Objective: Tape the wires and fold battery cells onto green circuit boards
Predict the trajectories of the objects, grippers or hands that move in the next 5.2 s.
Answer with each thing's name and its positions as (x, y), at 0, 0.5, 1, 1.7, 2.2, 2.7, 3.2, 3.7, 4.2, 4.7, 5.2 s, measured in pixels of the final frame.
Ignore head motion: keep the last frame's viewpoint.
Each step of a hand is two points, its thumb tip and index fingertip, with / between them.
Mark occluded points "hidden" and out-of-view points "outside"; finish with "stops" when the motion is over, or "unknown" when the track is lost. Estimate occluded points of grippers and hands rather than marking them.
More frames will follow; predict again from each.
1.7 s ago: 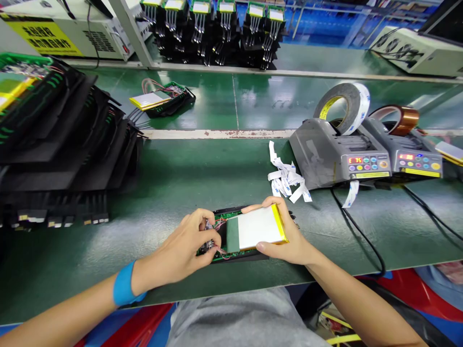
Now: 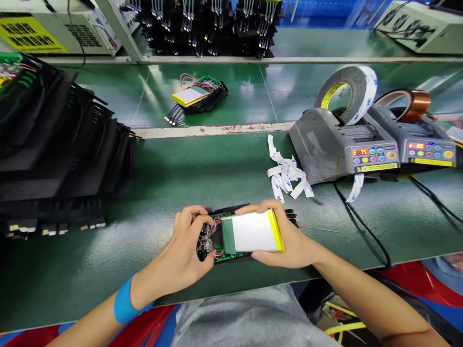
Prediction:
silver battery cell with yellow edge: (252, 232) (249, 232) (241, 233) (244, 234) (243, 233) (244, 235) (239, 236) (235, 237) (236, 237) stops
left hand: (208, 249)/(214, 231) (211, 247)/(209, 218) (210, 248)/(211, 234) (207, 250)/(222, 242) (210, 257)/(220, 245) (213, 239)/(212, 235) (208, 234)/(207, 214) (208, 240)/(210, 215) (208, 245)/(210, 216) (209, 251)/(211, 217) (212, 248)/(213, 224)
right hand: (254, 259)/(259, 216) (257, 249)/(242, 220) (245, 251)/(235, 222) (247, 251)/(235, 224) (246, 251)/(236, 223) (247, 250)/(237, 223) (242, 252)/(232, 227) (236, 252)/(227, 227) (235, 257)/(225, 228) (235, 269)/(225, 228) (235, 268)/(225, 229)

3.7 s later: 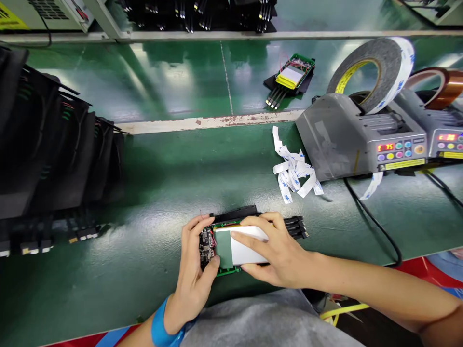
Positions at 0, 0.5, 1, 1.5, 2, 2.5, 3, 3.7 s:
green circuit board in black housing: (237, 244) (238, 245) (240, 248) (242, 249) (240, 249) (240, 249) (237, 252) (236, 253)
left hand: (214, 250)/(214, 222) (214, 255)/(214, 223) (216, 260)/(216, 225) (219, 258)/(218, 231) (220, 261)/(221, 232) (214, 263)/(220, 235) (217, 266)/(213, 229) (202, 243)/(207, 220)
right hand: (245, 262)/(235, 235) (245, 268)/(232, 236) (245, 279)/(231, 235) (245, 278)/(231, 236) (240, 276)/(223, 272) (233, 285)/(221, 274) (235, 287)/(222, 271) (223, 264)/(213, 257)

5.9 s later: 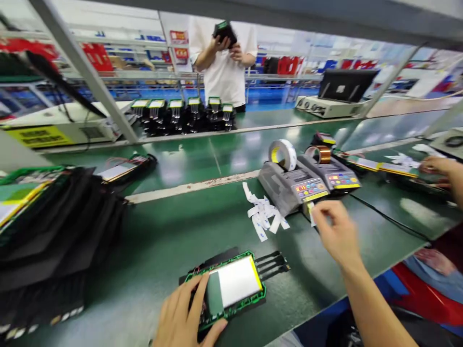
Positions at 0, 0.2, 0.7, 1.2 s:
piece of yellow tape: (312, 212) (225, 276) (215, 279) (213, 279)
left hand: (215, 315)/(210, 278) (216, 319)/(210, 279) (208, 333)/(208, 280) (209, 331)/(208, 278)
right hand: (312, 208)/(313, 211) (232, 275)/(234, 275) (218, 278)/(222, 271) (218, 280)/(214, 274)

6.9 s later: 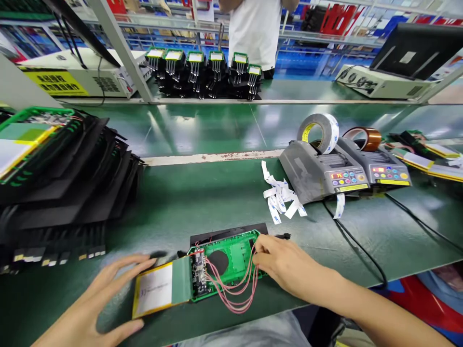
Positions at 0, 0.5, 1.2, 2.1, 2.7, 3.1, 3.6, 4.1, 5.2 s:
silver battery cell with yellow edge: (175, 279) (160, 281) stops
white-backed strip of double-sided tape: (340, 205) (340, 205) (340, 205) (340, 205) (340, 205) (340, 205) (340, 205) (342, 203) (240, 268)
bunch of pink wires: (235, 289) (238, 288) (238, 260) (231, 238) (231, 240) (232, 236) (230, 231) stops
right hand: (261, 262)/(260, 270) (259, 264)/(257, 268) (262, 256)/(258, 260) (266, 278)/(267, 270) (264, 278)/(266, 270) (258, 281)/(266, 273) (257, 284)/(261, 268) (354, 201)/(347, 205) (234, 273)/(230, 259)

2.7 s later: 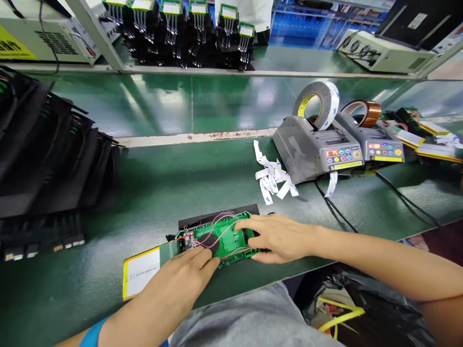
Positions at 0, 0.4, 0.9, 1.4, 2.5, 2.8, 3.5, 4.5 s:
white-backed strip of double-sided tape: (332, 184) (332, 184) (332, 184) (334, 183) (230, 249) (227, 250) (226, 243) (226, 243)
left hand: (187, 276)/(218, 265) (213, 269)/(220, 265) (217, 267)/(220, 266) unknown
right hand: (254, 258)/(256, 250) (247, 260)/(256, 252) (247, 263)/(251, 249) (347, 180)/(339, 184) (224, 255)/(220, 241) (220, 256)/(219, 240) (220, 227)/(210, 199) (216, 231)/(223, 233)

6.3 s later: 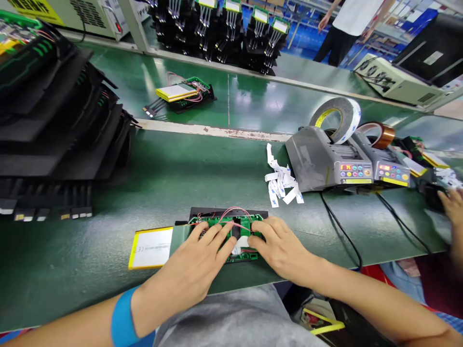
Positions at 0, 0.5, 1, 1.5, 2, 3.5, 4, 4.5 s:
silver battery cell with yellow edge: (157, 247) (157, 247) (157, 247) (157, 247) (157, 247) (160, 252) (187, 264) (236, 251)
white-backed strip of double-sided tape: (241, 244) (291, 199) hidden hidden hidden hidden hidden hidden
bunch of pink wires: (233, 214) (246, 222) (236, 222) (239, 218) (240, 218) (217, 227) hidden hidden
left hand: (219, 263)/(233, 240) (236, 243)/(242, 221) (212, 223)/(217, 223) (211, 228)/(231, 225) (212, 226)/(234, 220) (150, 264)/(168, 219) unknown
right hand: (256, 242)/(251, 244) (284, 207)/(283, 194) (257, 224)/(249, 210) (256, 216)/(249, 214) (257, 216)/(249, 213) (235, 250)/(236, 224) (200, 298)/(196, 216) (225, 289)/(253, 214)

